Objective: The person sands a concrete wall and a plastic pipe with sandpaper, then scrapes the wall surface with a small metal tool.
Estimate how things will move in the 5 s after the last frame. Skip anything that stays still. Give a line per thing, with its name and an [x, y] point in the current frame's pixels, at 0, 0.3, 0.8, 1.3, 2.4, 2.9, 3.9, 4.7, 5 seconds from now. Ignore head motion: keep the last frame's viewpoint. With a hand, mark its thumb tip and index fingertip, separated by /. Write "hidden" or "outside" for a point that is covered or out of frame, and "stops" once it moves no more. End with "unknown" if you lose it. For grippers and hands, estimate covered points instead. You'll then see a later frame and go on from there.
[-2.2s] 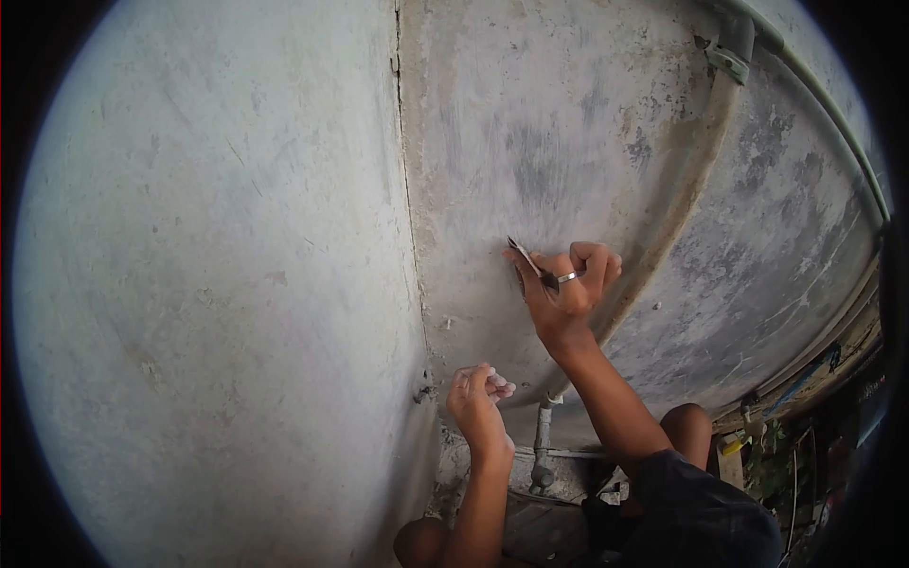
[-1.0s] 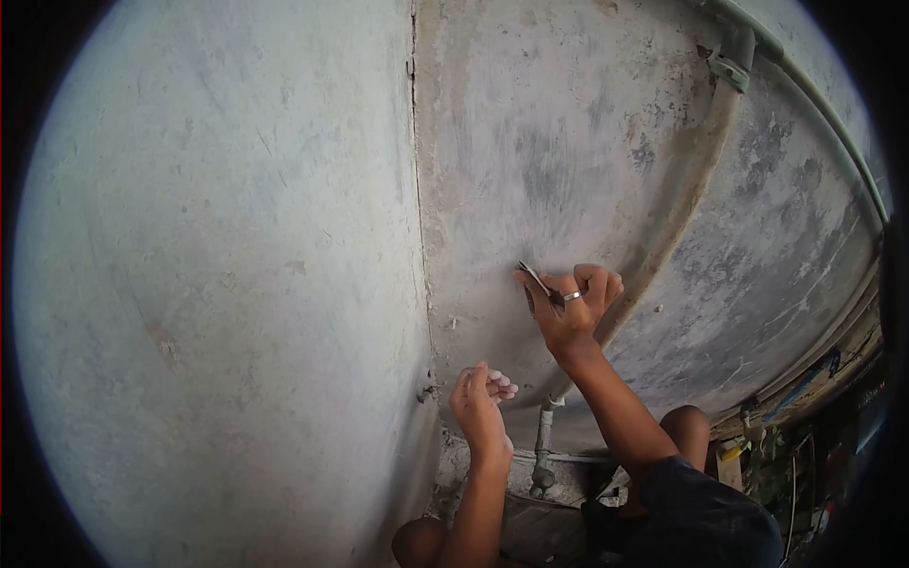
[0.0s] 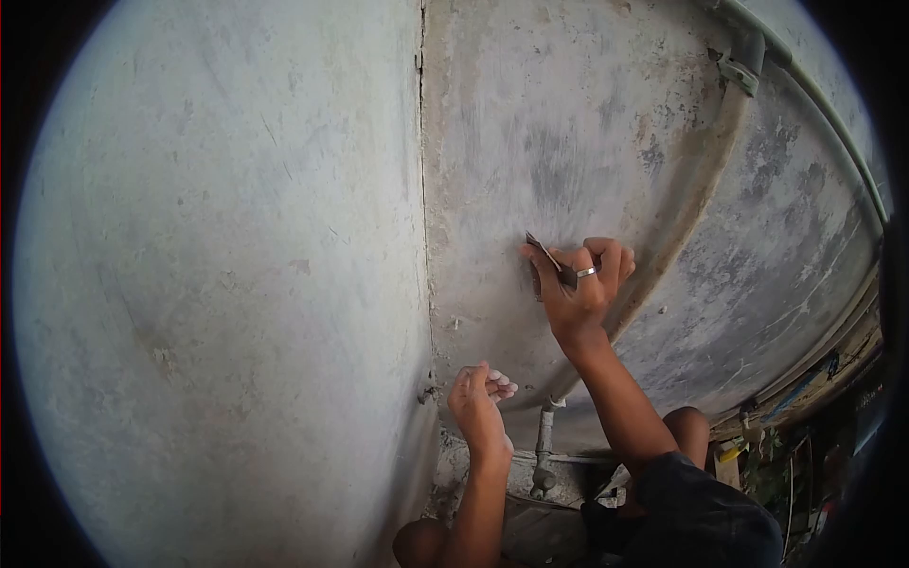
folded grey sandpaper sheet: [545, 261] [550, 268] [544, 292] [548, 332] [564, 377] [570, 390] [623, 213] [622, 193] [604, 241]
left hand: [482, 365]/[491, 374] [482, 366]/[491, 376] [489, 368]/[496, 379] [529, 370]/[505, 353] [556, 402]/[550, 373] [556, 416]/[561, 386] [633, 240]/[622, 198] [619, 217]/[630, 173] [606, 258]/[611, 217]
right hand: [533, 256]/[555, 264] [535, 259]/[557, 267] [531, 277]/[554, 281] [528, 330]/[557, 331] [565, 376]/[580, 371] [570, 386]/[571, 381] [616, 442]/[593, 434] [615, 457]/[593, 445] [611, 463]/[587, 449]

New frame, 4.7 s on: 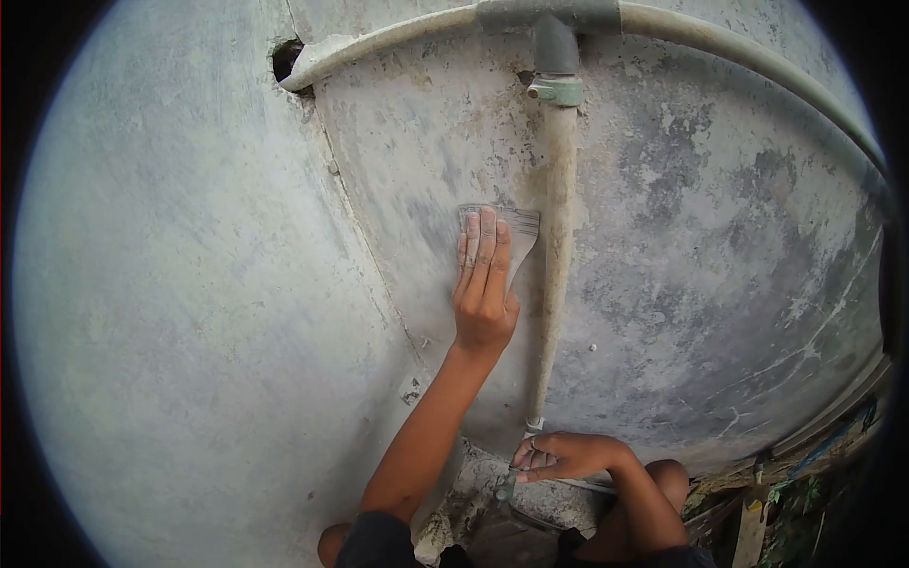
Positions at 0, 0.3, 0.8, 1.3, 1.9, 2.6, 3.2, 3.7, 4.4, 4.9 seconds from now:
folded grey sandpaper sheet: [498, 240] [497, 282] [480, 207] [448, 156] [456, 221] [416, 152] [452, 237] [450, 215] [477, 197] [478, 170]
left hand: [504, 260]/[499, 221] [506, 297]/[499, 260] [500, 234]/[486, 188] [468, 190]/[450, 143] [473, 247]/[458, 205] [446, 184]/[418, 142] [475, 253]/[454, 214] [477, 242]/[455, 202] [491, 222]/[481, 174] [484, 199]/[482, 144]
right hand: [520, 480]/[520, 466] [515, 484]/[514, 468] [503, 489]/[504, 474] [506, 489]/[505, 474] [511, 496]/[511, 480] [506, 504]/[505, 488] [505, 500]/[506, 484] [507, 507]/[508, 490] [506, 500]/[501, 474] [504, 500]/[499, 477]

